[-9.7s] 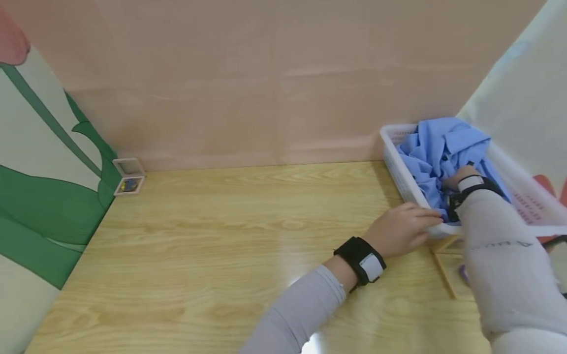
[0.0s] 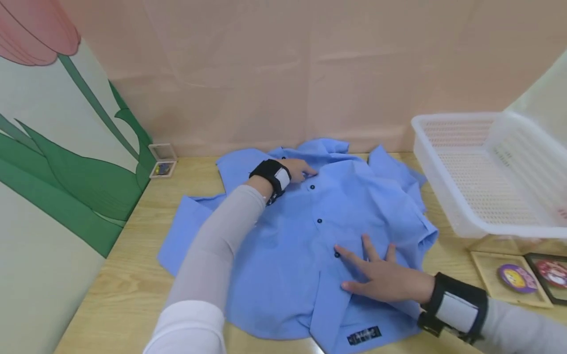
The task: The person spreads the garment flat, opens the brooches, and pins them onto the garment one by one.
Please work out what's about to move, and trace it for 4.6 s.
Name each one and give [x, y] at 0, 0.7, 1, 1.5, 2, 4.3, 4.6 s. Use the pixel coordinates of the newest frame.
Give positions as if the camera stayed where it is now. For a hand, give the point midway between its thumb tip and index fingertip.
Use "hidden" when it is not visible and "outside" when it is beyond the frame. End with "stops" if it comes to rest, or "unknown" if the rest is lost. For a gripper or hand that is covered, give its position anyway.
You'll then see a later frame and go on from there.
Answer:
left hand: [324, 175] [325, 182] [322, 182] [310, 178] [303, 178] unknown
right hand: [353, 264] [351, 270] [352, 269] [358, 262] [368, 252] [384, 226] [385, 218]

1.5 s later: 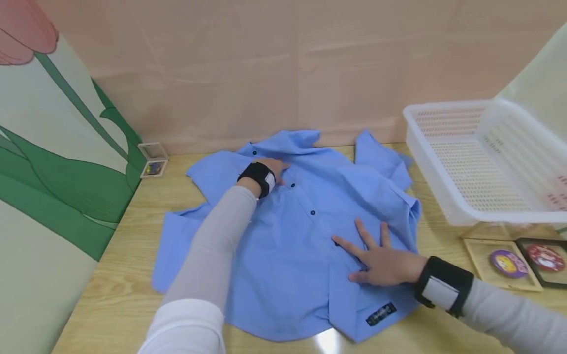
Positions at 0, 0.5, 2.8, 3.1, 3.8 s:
right hand: [354, 255] [363, 245] [378, 219] [379, 210] unknown

